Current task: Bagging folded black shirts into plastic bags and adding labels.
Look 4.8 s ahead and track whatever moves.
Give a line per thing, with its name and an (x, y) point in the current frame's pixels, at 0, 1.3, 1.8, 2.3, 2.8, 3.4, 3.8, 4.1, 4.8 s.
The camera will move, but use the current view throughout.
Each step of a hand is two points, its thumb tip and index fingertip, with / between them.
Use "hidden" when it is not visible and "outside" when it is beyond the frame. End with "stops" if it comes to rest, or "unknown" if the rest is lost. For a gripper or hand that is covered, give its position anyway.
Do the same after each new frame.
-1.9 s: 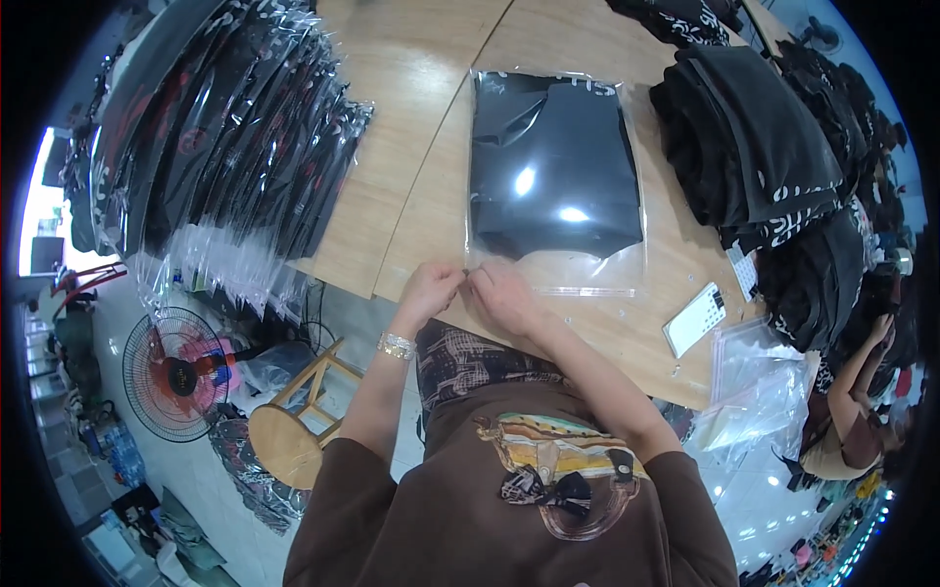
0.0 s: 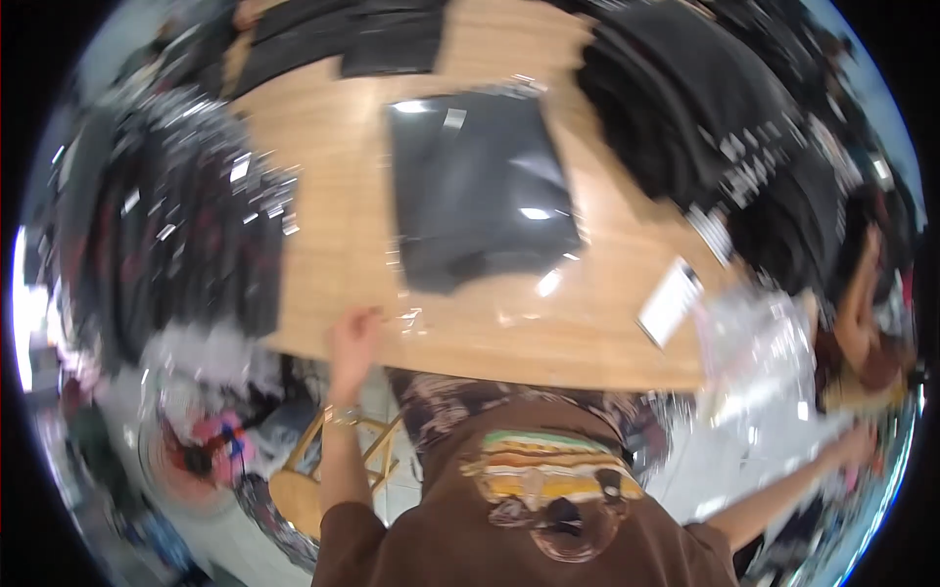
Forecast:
folded black printed shirt in clear bag: (482, 188) (478, 195) (478, 201) (481, 194) (477, 192) (493, 158) (457, 143) (457, 193) (457, 193)
left hand: (376, 320)/(377, 319) (392, 319)/(396, 313) (396, 321)/(398, 314) (395, 288)/(399, 294) (386, 275)/(378, 267) (358, 264)/(342, 251) (340, 266)/(330, 255) (343, 257)/(329, 240) (666, 271)/(656, 273)
right hand: (855, 417)/(861, 418) (599, 295)/(591, 282) (605, 297)/(595, 287) (595, 251)/(596, 252) (610, 232)/(615, 227) (532, 84)/(545, 84) (382, 241)/(385, 224) (557, 365)/(563, 349) (660, 327)/(665, 318)

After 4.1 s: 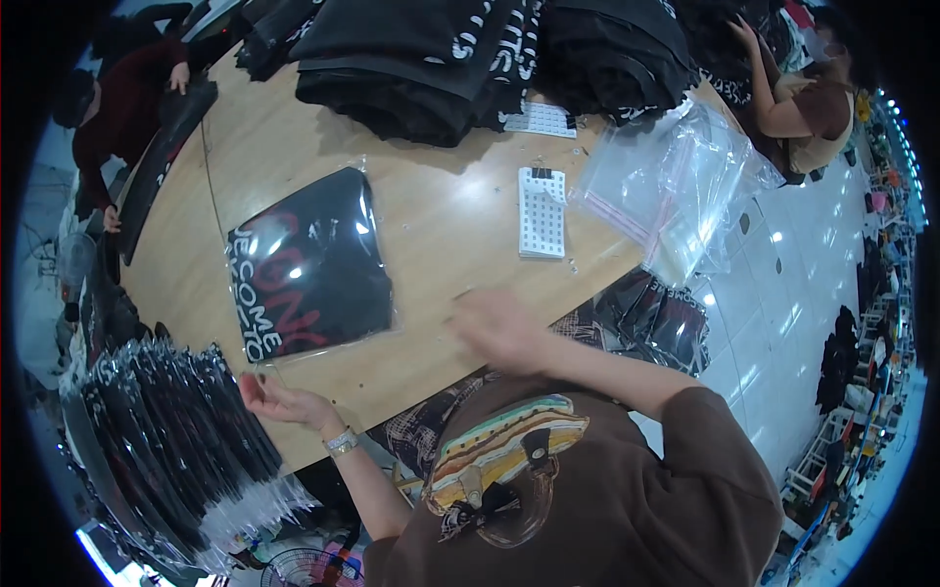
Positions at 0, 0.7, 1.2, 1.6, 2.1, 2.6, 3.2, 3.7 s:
left hand: (263, 379)/(247, 375) (507, 192)/(504, 200) (543, 201)/(547, 228) (548, 222)/(550, 226) (559, 219)/(564, 223) (561, 218)/(569, 219) (535, 234)/(557, 249) (314, 358)/(320, 348)
right hand: (470, 338)/(458, 323) (544, 238)/(542, 227) (560, 230)/(556, 217) (573, 218)/(569, 210) (579, 210)/(574, 204) (580, 210)/(576, 203) (549, 175)/(549, 170) (378, 310)/(366, 303)

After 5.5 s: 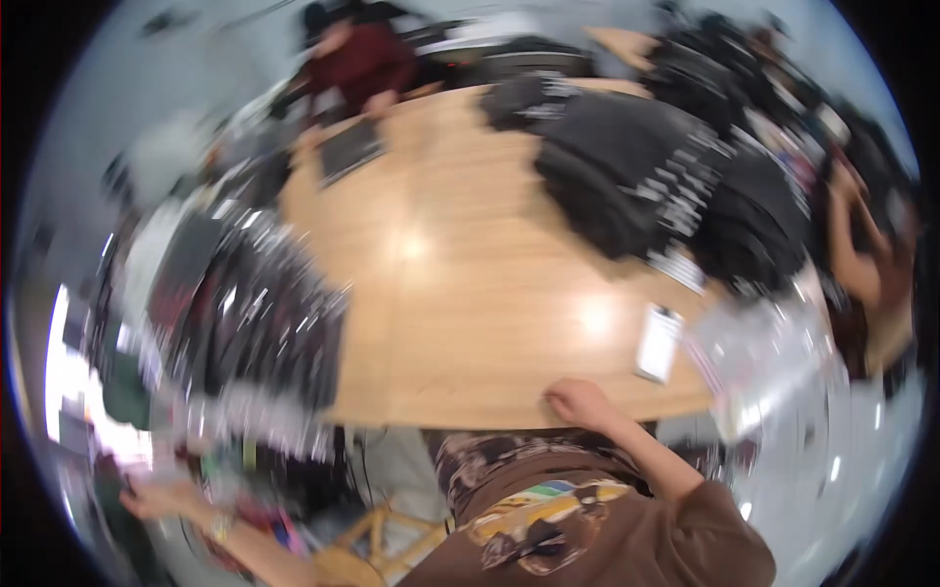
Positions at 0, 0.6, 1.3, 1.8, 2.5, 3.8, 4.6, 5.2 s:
folded black shirt with white lettering: (624, 154) (624, 154) (624, 154) (624, 154) (623, 143) (508, 317) (484, 303) (482, 287)
left hand: (128, 471)/(123, 479) (568, 301)/(558, 262) (591, 329)/(581, 294) (574, 179)/(570, 175) (558, 145)/(538, 143) (452, 352)/(437, 355) (494, 379)/(498, 357) (489, 339)/(472, 315)
right hand: (552, 399)/(547, 395) (784, 394)/(788, 390) (783, 352)/(787, 351) (697, 218)/(694, 211) (586, 168)/(567, 177) (563, 334)/(566, 325) (537, 342)/(532, 336) (513, 315)/(514, 294)

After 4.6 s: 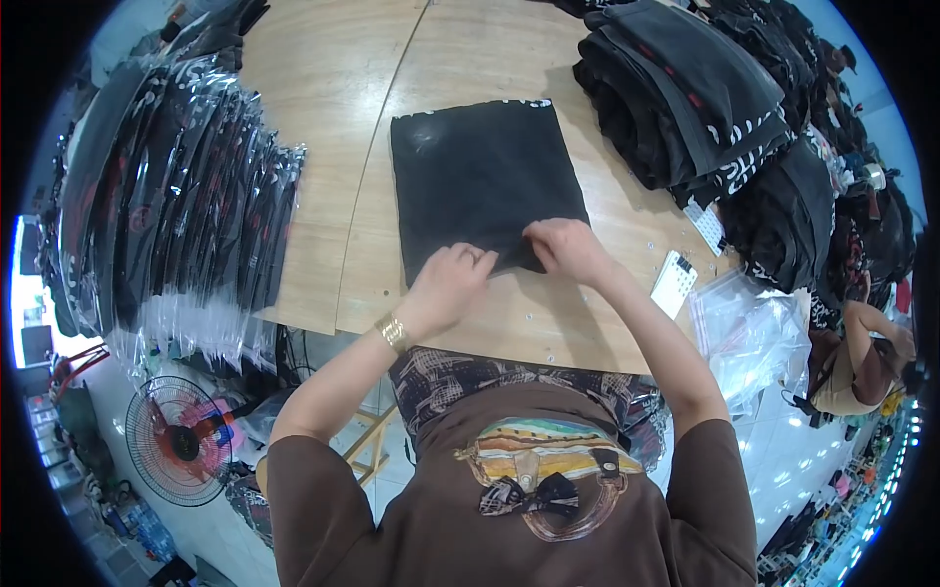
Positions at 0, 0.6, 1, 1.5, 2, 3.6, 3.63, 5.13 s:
folded black shirt with white lettering: (485, 188) (479, 169) (473, 166) (491, 192) (478, 200) stops
left hand: (478, 281)/(487, 256) (477, 230)/(459, 195) (470, 218)/(461, 199) (482, 222)/(480, 176) (483, 232)/(485, 187) (687, 381)/(727, 362) (688, 378)/(728, 359) (758, 345)/(748, 343)
right hand: (536, 247)/(531, 237) (510, 206)/(512, 180) (505, 214)/(504, 184) (523, 314)/(529, 276) (764, 395)/(767, 397) (767, 369)/(766, 369) (769, 368)/(767, 369) (744, 359)/(756, 356)

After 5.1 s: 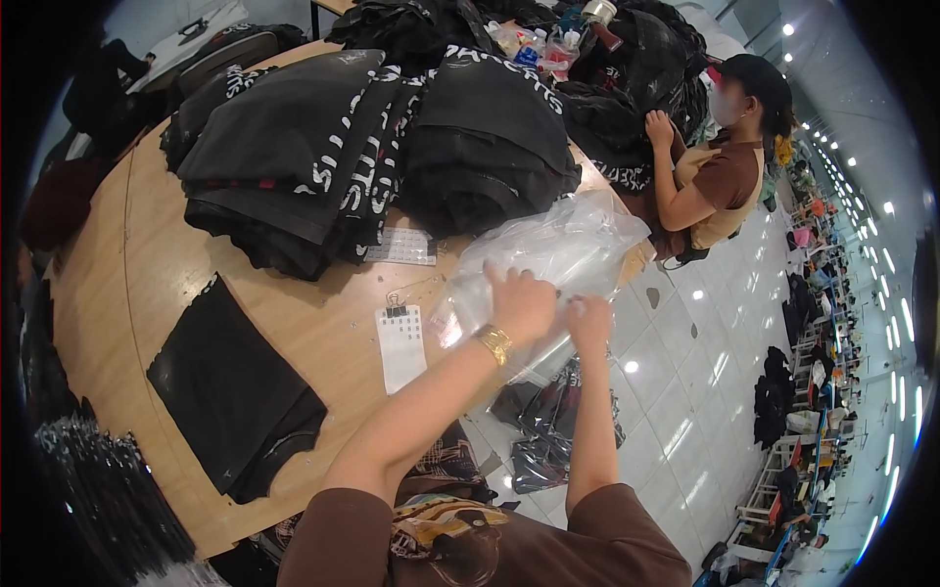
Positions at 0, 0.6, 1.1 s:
empty clear plastic bag: (551, 271) (547, 180) (170, 387)
left hand: (553, 299)/(544, 304) (429, 128)/(457, 138) (128, 460)/(132, 441)
right hand: (571, 305)/(582, 291) (627, 274)/(629, 268) (233, 312)/(234, 258)

